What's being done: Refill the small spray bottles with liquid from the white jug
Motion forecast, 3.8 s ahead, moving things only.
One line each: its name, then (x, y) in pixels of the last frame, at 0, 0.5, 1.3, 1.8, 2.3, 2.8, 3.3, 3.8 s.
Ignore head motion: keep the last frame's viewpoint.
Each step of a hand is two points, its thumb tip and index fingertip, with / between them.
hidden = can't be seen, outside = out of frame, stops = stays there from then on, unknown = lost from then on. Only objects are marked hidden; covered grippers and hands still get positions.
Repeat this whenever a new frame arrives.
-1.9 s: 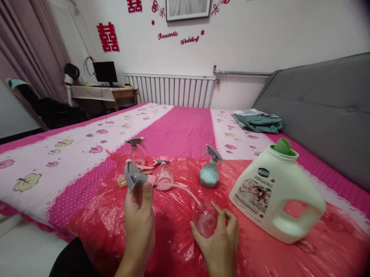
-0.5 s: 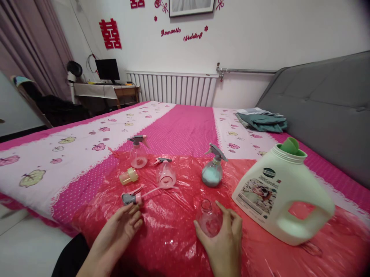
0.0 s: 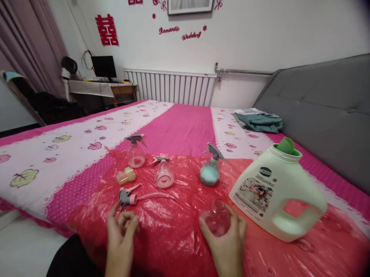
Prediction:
clear pink open bottle: (217, 218) (237, 205) (204, 194) (225, 191) (201, 192) (207, 201) (203, 209) (205, 207)
left hand: (142, 216)/(123, 202) (177, 231)/(185, 224) (176, 232)/(184, 225) (176, 232)/(184, 224) (175, 231)/(183, 224) (211, 209)/(204, 186) (206, 209)/(201, 190) (210, 208)/(205, 189)
right hand: (203, 216)/(224, 205) (226, 202)/(246, 191) (199, 193)/(209, 177) (220, 188)/(239, 178) (197, 189)/(207, 175) (206, 210)/(210, 189) (283, 228)/(301, 221) (306, 200)/(304, 198)

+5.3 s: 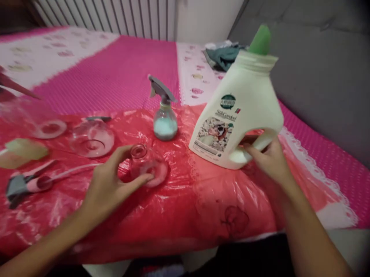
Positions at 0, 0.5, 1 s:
left hand: (151, 167)/(140, 149) (160, 166)/(147, 144) (165, 173)/(148, 147)
right hand: (245, 143)/(248, 136) (246, 143)/(250, 124) (250, 150)/(252, 126)

